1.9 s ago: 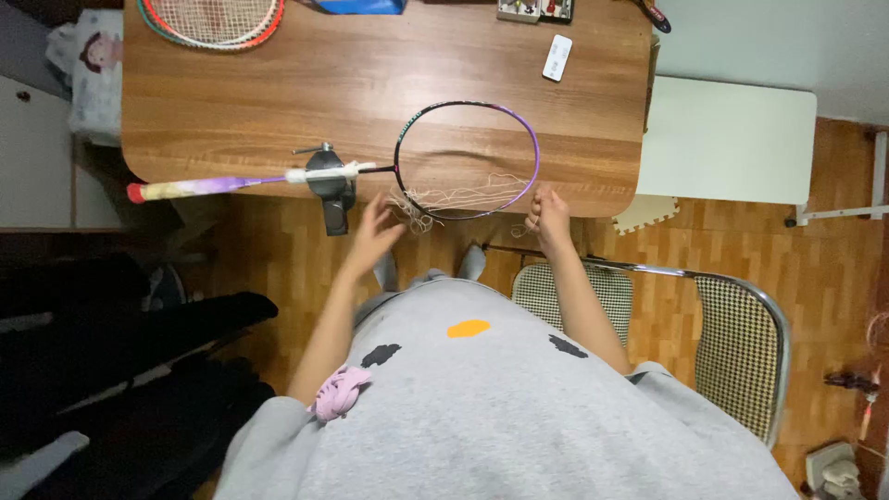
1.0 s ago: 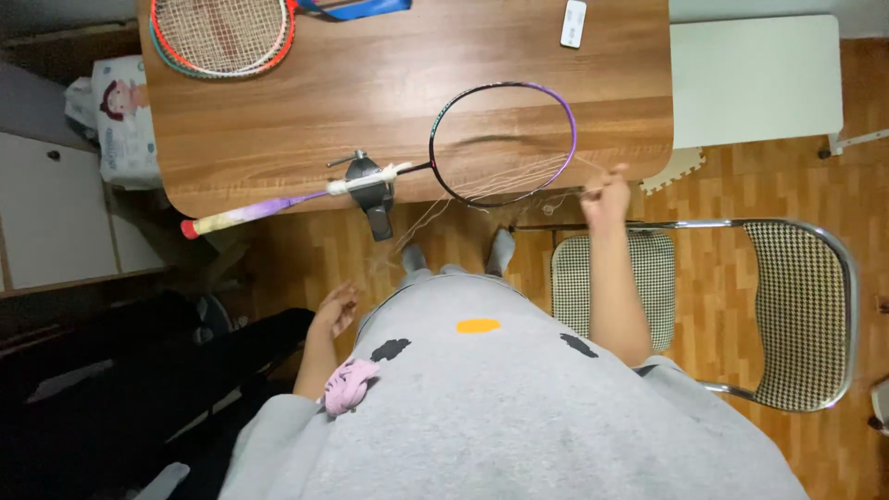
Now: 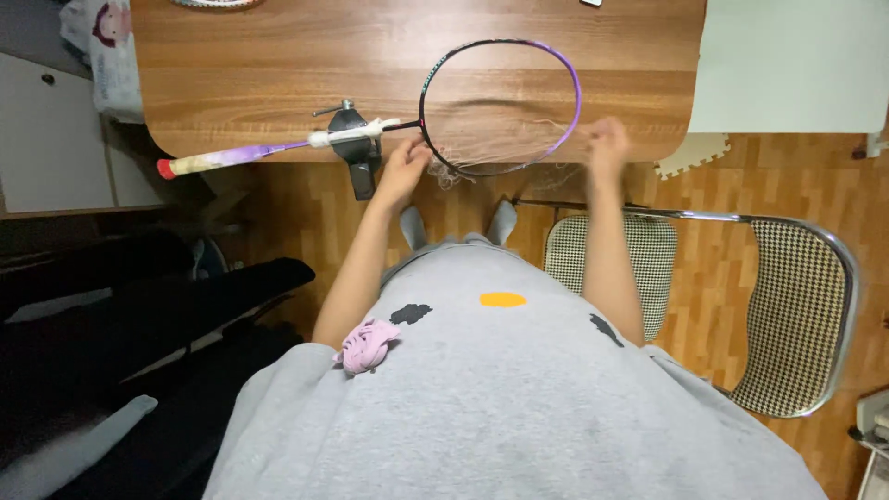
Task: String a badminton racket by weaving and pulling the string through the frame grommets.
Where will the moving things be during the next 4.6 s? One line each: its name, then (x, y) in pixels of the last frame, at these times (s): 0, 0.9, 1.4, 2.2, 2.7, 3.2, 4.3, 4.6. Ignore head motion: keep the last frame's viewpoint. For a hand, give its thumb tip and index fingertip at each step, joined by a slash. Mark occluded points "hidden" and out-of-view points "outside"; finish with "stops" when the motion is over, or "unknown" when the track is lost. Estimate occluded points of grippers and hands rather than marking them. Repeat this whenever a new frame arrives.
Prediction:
white racket string: (493, 156) (488, 142) (489, 149) (500, 151) (494, 147) (498, 139) (440, 138) (407, 145)
left hand: (428, 154)/(428, 135) (428, 161)/(424, 158) (425, 164)/(425, 162) (426, 169)/(433, 169) (575, 153)/(581, 159) (513, 196)/(519, 198) (384, 162)/(388, 159) (364, 144)/(368, 146)
right hand: (597, 131)/(596, 125) (580, 131)/(574, 126) (646, 146)/(640, 136) (598, 142)/(594, 127) (661, 204)/(658, 209) (569, 163)/(563, 147) (395, 172)/(397, 176) (395, 171)/(391, 172)

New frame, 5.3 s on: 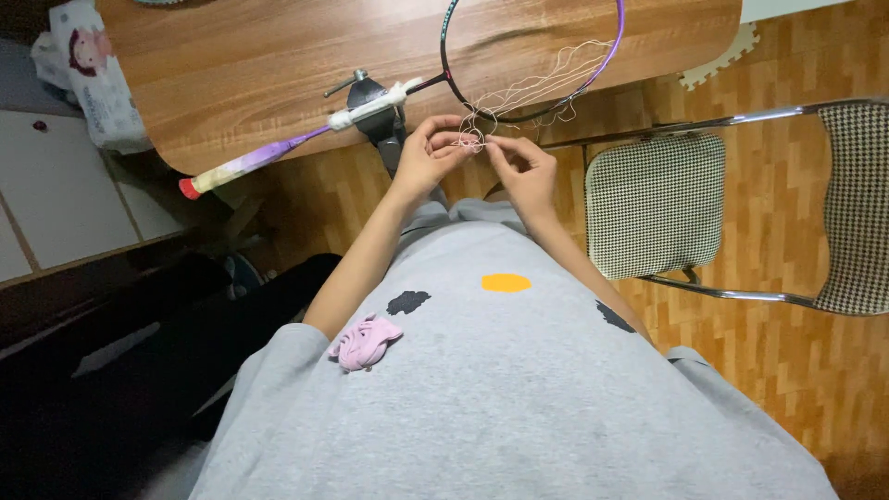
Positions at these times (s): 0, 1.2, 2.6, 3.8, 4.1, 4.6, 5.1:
white racket string: (493, 114) (485, 120) (504, 127) (508, 127) (505, 124) (511, 123) (504, 118)
left hand: (467, 147)/(459, 121) (469, 143)/(465, 121) (452, 133)/(453, 114) (458, 147)/(457, 143) (423, 131)/(428, 164) (452, 157)/(478, 144) (455, 148)/(485, 155)
right hand: (490, 148)/(489, 139) (492, 150)/(499, 131) (540, 135)/(534, 142) (539, 144)/(533, 149) (560, 133)/(558, 148) (545, 138)/(548, 102) (511, 152)/(488, 153)

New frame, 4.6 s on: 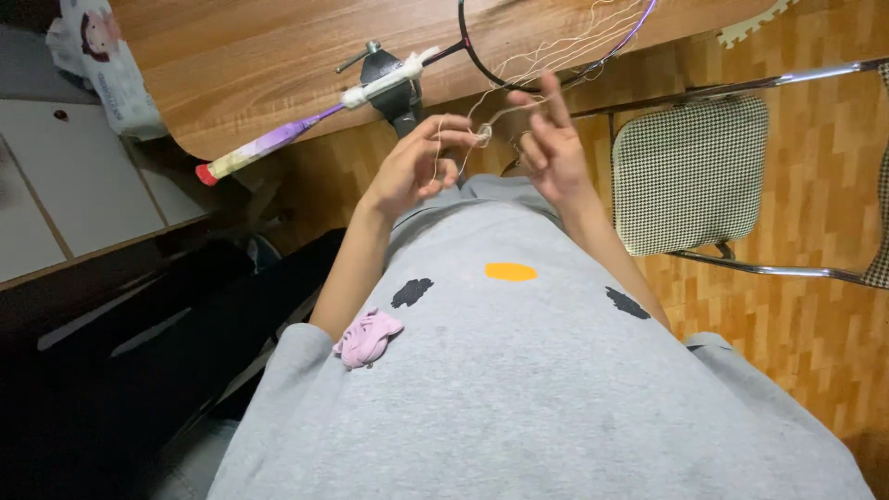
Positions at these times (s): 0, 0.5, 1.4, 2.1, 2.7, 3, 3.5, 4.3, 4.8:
left hand: (439, 143)/(465, 128) (441, 134)/(473, 140) (484, 140)/(485, 117) (494, 139)/(492, 117) (488, 138)/(484, 118) (492, 139)/(491, 119) (500, 138)/(497, 120) (495, 139)/(479, 113) (492, 143)/(481, 123)
right hand: (538, 119)/(542, 79) (500, 136)/(478, 137) (507, 145)/(507, 137) (508, 143)/(504, 140) (513, 144)/(514, 140) (510, 142)/(513, 141) (511, 140)/(510, 134) (511, 137)/(506, 142) (516, 127)/(514, 127)

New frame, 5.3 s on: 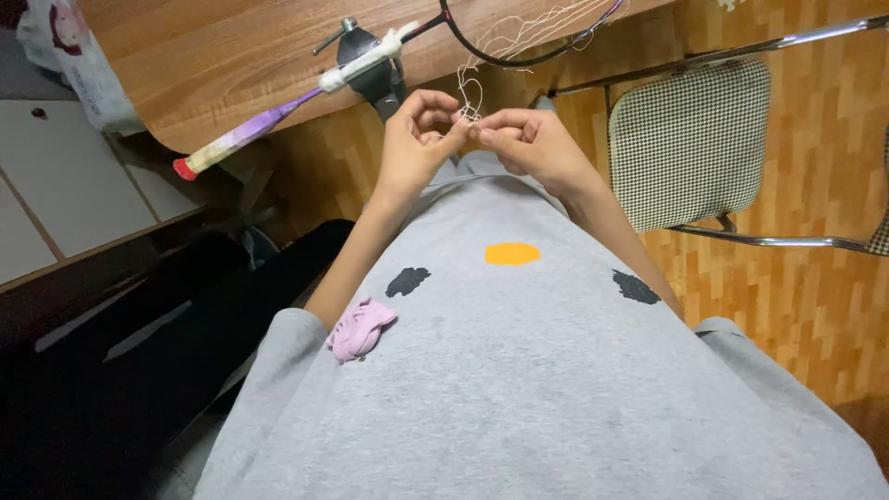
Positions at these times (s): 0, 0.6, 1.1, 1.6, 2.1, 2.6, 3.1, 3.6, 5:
white racket string: (472, 83) (474, 84) (478, 86) (476, 85) (480, 85) (484, 88) (487, 92) (486, 95) (488, 117)
left hand: (466, 123)/(454, 104) (469, 125)/(463, 97) (474, 130)/(473, 101) (470, 123)/(464, 101) (480, 129)/(473, 106) (482, 135)/(484, 115) (489, 137)/(489, 118) (482, 134)/(481, 108) (265, 100)/(266, 53)
right hand: (484, 137)/(478, 142) (485, 129)/(484, 133) (486, 128)/(490, 130) (487, 132)/(488, 129) (489, 122)/(493, 115) (523, 101)/(510, 113) (546, 87)/(520, 83) (506, 131)/(506, 122) (599, 95)/(595, 104)

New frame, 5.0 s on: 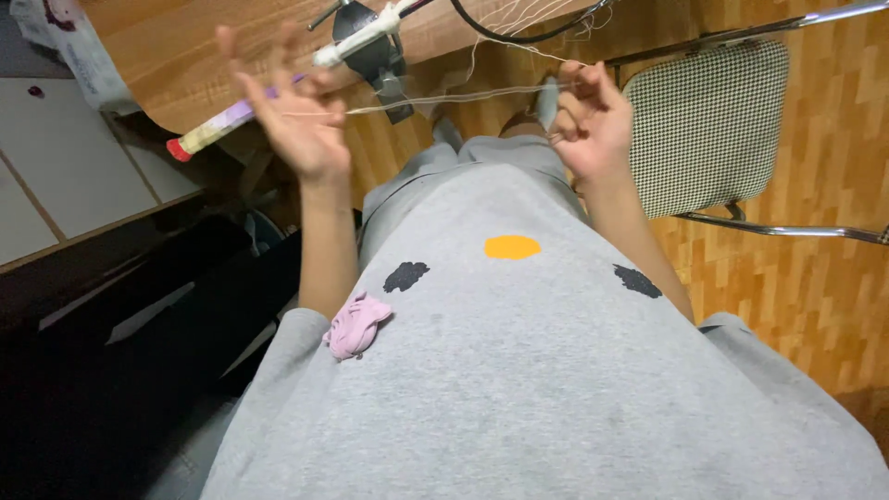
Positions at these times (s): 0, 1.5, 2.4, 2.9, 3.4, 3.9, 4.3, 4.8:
white racket string: (479, 92) outside (496, 10) (490, 5) (496, 1) outside outside outside
left hand: (237, 77)/(237, 24) outside/(645, 7) outside outside outside outside outside outside
right hand: (600, 65)/(595, 76) (629, 112)/(631, 114) (599, 77)/(608, 78) outside outside outside outside outside

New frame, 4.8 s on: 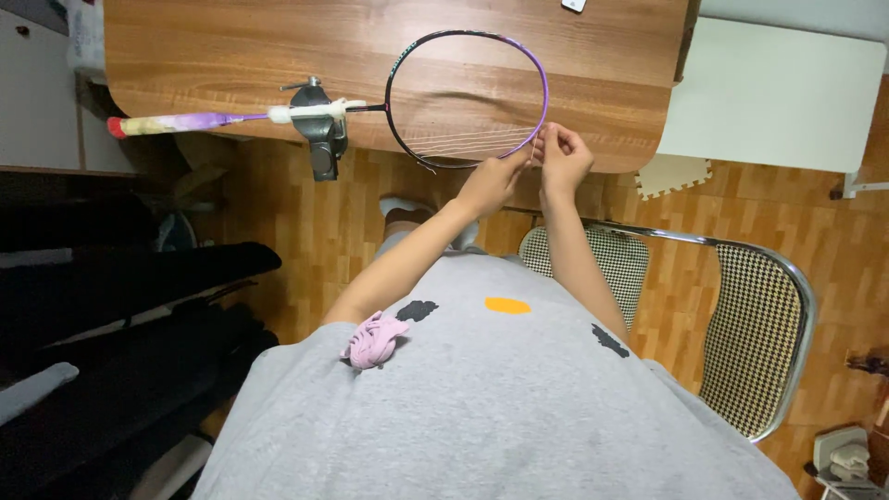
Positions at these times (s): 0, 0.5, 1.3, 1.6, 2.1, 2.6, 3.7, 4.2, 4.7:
white racket string: (472, 142) (471, 141) (473, 141) (475, 142) (471, 143) (446, 138) (417, 142) (405, 143) (447, 142)
left hand: (524, 168)/(531, 158) (525, 165)/(528, 158) (526, 164)/(529, 155) (524, 164)/(530, 154) (525, 163)/(527, 158) (488, 180)/(512, 157) (313, 157)/(318, 165) (302, 139)/(305, 130) (338, 174)/(354, 177)
right hand: (553, 125)/(549, 125) (552, 121)/(549, 120) (552, 118)/(545, 124) (554, 118)/(549, 120) (534, 117)/(543, 96) (489, 88)/(492, 94) (298, 164)/(306, 147) (290, 148)/(294, 143) (380, 129)/(385, 131)

